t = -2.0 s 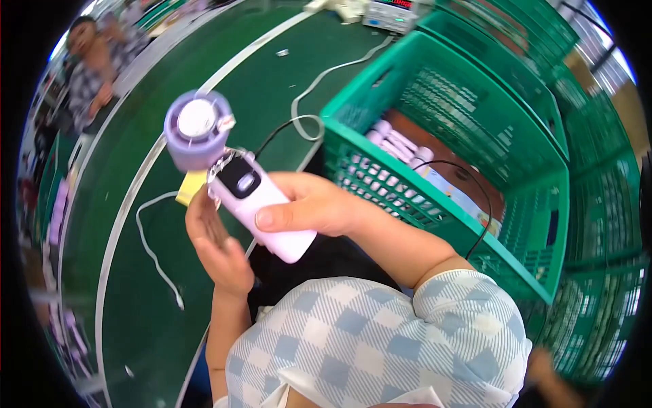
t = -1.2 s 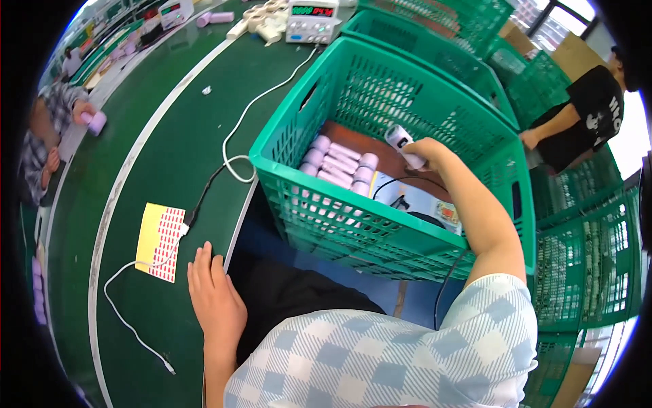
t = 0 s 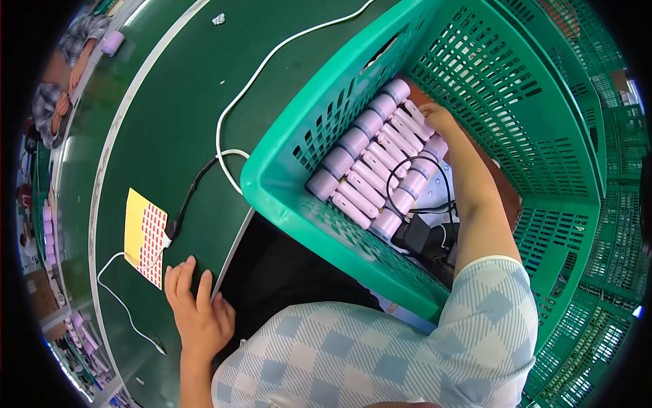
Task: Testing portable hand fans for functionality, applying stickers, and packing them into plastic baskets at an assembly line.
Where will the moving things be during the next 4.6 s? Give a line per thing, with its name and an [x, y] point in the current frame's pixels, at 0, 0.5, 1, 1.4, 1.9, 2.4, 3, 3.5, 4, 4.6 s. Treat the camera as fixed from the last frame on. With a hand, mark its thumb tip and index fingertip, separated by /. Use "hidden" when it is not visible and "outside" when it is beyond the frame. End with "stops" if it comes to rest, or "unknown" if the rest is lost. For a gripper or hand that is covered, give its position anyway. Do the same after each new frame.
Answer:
lilac handheld fan: hidden hidden [82, 336] [82, 336] [79, 314] [89, 339] [84, 337] [72, 335] [111, 372] [141, 396]
lilac handheld fan: hidden hidden [93, 356] [93, 356] [93, 356] [90, 351] [91, 352] [76, 344] [108, 362] [112, 348]
white USB charging cable: [104, 287] [104, 287] [104, 287] [111, 290] [127, 263] [128, 263] [126, 261] [117, 272] [103, 274] [100, 287]
left hand: [212, 300]/[209, 275] [217, 290]/[209, 262] [185, 314]/[178, 301] [120, 347]/[114, 341] [88, 315]/[92, 318] [97, 338]/[103, 341] [93, 333]/[97, 335] [90, 327]/[90, 329] [149, 337]/[140, 335] [143, 325]/[142, 320]
right hand: [424, 120]/[419, 111] [439, 108]/[436, 114] [113, 326]/[116, 330] [154, 339]/[149, 342] [147, 290]/[145, 293] [142, 282]/[141, 285] [142, 280]/[142, 284] [142, 293]/[142, 293] [163, 327]/[152, 321] [162, 319]/[153, 314]

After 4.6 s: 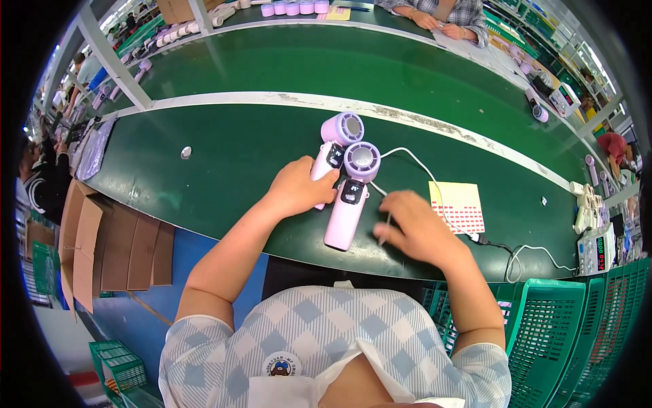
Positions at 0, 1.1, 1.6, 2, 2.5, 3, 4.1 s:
lilac handheld fan: [334, 154] [440, 65] [429, 85] [435, 88] [435, 87] [448, 95] [435, 78]
white USB charging cable: [405, 150] [455, 135] [443, 151] [439, 180] [440, 185] [444, 188] [440, 145]
left hand: [331, 187]/[317, 177] [407, 144]/[427, 87] [400, 162]/[425, 100] [391, 175]/[424, 108] [392, 175]/[429, 110] [410, 178]/[428, 118] [413, 155]/[423, 115]
right hand: [384, 228]/[378, 214] [543, 63]/[518, 45] [527, 62]/[491, 32] [555, 80]/[482, 36] [533, 66]/[473, 27] [547, 72]/[494, 33] [521, 60]/[473, 7]

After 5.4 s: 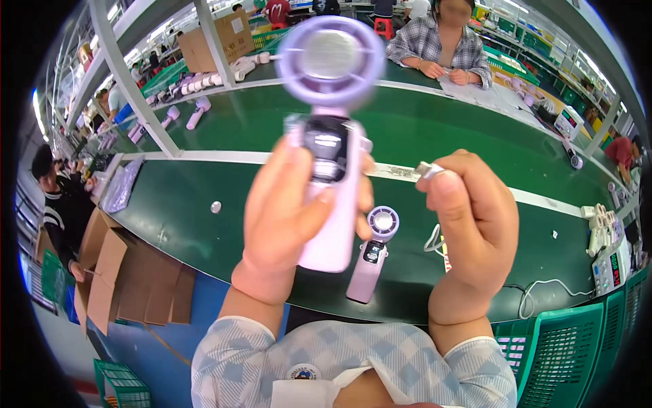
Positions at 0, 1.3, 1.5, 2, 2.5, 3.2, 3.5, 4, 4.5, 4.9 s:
lilac handheld fan: [373, 252] [373, 252] [373, 252] [373, 252] [373, 252] [397, 231] [458, 193] [446, 194] [433, 204] [426, 207]
lilac handheld fan: [328, 143] [388, 177] [375, 177] [196, 354] [364, 115] [396, 125] stops
white USB charging cable: [432, 241] [433, 237] [432, 244] [468, 240] [506, 263] [500, 264] [480, 208] [453, 237] [446, 241] [443, 241]
left hand: [332, 185]/[333, 123] [389, 215]/[389, 132] [384, 208]/[380, 123] [227, 396]/[148, 395] [365, 128]/[361, 119] [369, 264]/[360, 236] [418, 234]/[399, 201] [436, 245]/[428, 200] [422, 247]/[439, 198] [411, 249]/[434, 201]
right hand: [445, 175]/[435, 179] [417, 201]/[419, 204] [419, 201]/[420, 199] [525, 189]/[505, 174] [603, 272]/[590, 243] [592, 206]/[560, 170] [552, 153]/[521, 119] [518, 133]/[480, 110] [509, 128]/[471, 108] [506, 129]/[465, 109]

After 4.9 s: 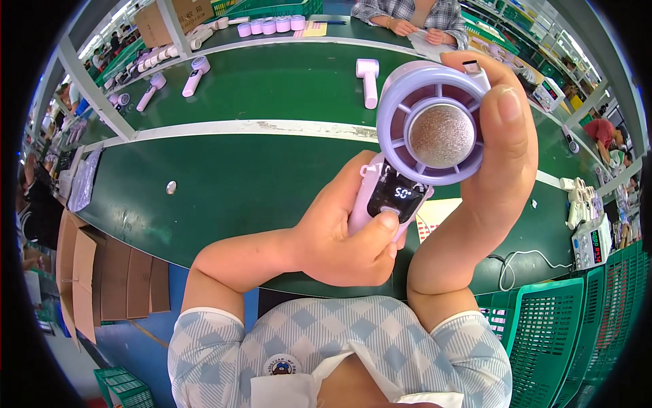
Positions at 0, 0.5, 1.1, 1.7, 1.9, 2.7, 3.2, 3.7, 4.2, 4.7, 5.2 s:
lilac handheld fan: [400, 184] [399, 187] [402, 192] [375, 208] [366, 200] [383, 167] [142, 390] [288, 105] [341, 162] [338, 137] [348, 144]
white USB charging cable: [422, 222] [420, 221] [425, 223] [394, 87] [406, 234] [425, 184] [465, 184] [423, 218] [397, 206] [400, 206] [406, 216]
left hand: [381, 227]/[407, 169] [379, 230]/[405, 173] [387, 238]/[401, 182] [382, 190]/[385, 157] [369, 178]/[372, 159] [371, 223]/[397, 167] outside [298, 145]/[293, 73] [315, 208]/[351, 121] [336, 186]/[325, 80] [351, 193]/[338, 80]
right hand: [511, 84]/[450, 58] [506, 82]/[445, 56] [508, 90]/[436, 57] [437, 90]/[378, 92] [417, 93]/[371, 92] [491, 66]/[448, 42] [540, 124]/[517, 95] [408, 139]/[404, 139] [399, 190]/[409, 206] [377, 168]/[381, 185] [385, 170]/[381, 170]

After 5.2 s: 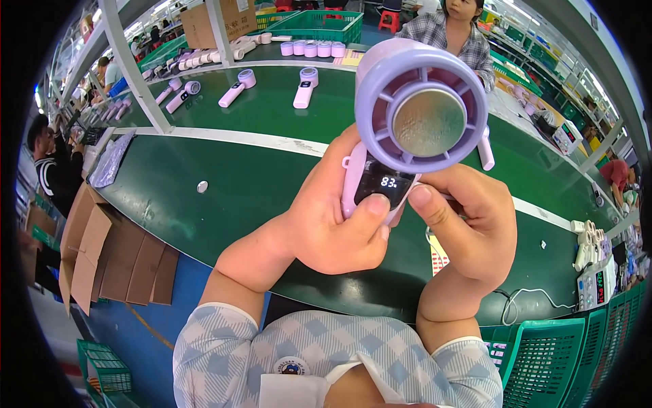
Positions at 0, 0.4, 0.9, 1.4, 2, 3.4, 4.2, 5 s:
lilac handheld fan: [390, 171] [180, 391] [190, 350] [421, 106] [516, 152] stops
lilac handheld fan: [237, 89] [237, 89] [237, 89] [237, 89] [255, 82] [390, 100] [390, 135] [413, 183]
white USB charging cable: [429, 235] [469, 240] [493, 237] [509, 259] [509, 243] [506, 261] [465, 232] [438, 201]
left hand: [387, 211]/[388, 118] outside/[120, 395] [293, 363]/[170, 355] [422, 124]/[415, 119] [276, 91]/[268, 84] [378, 155]/[385, 101] [382, 179]/[392, 117] [390, 217]/[416, 159]
right hand: [417, 195]/[414, 195] [552, 193]/[538, 179] [598, 209]/[585, 185] [624, 283]/[617, 257] [622, 241]/[604, 253] [614, 293]/[608, 276] [568, 196]/[547, 167] [498, 144]/[473, 101]

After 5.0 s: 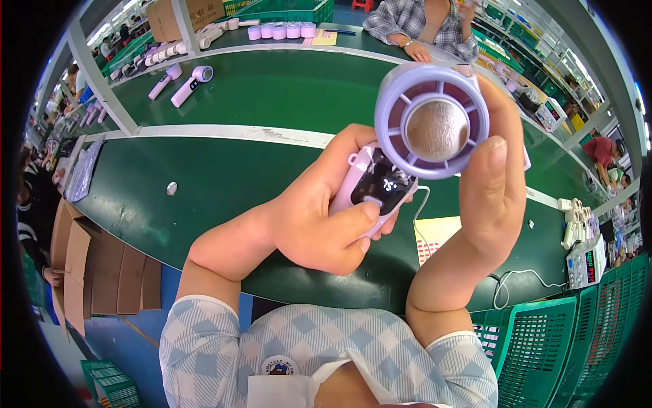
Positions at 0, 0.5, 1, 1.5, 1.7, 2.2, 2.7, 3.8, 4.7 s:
lilac handheld fan: [392, 173] [421, 222] [415, 181] [176, 363] [97, 314] [106, 197] [360, 163] [331, 139] [362, 92]
white USB charging cable: [423, 199] [430, 200] [439, 200] [472, 221] [429, 165] [442, 113] [391, 210] hidden [503, 239]
left hand: [367, 216]/[394, 146] [376, 253]/[395, 190] [392, 229]/[402, 161] outside/[114, 376] outside/[63, 341] [147, 251]/[143, 105] [331, 205]/[375, 135] [333, 191]/[334, 78] [367, 100]/[370, 95]
right hand: [498, 133]/[462, 77] [556, 171]/[521, 93] [531, 151]/[513, 101] [491, 133]/[468, 137] [453, 149]/[447, 158] [448, 114]/[446, 127] [398, 215]/[402, 226] [382, 185]/[377, 179] [610, 298]/[607, 290]

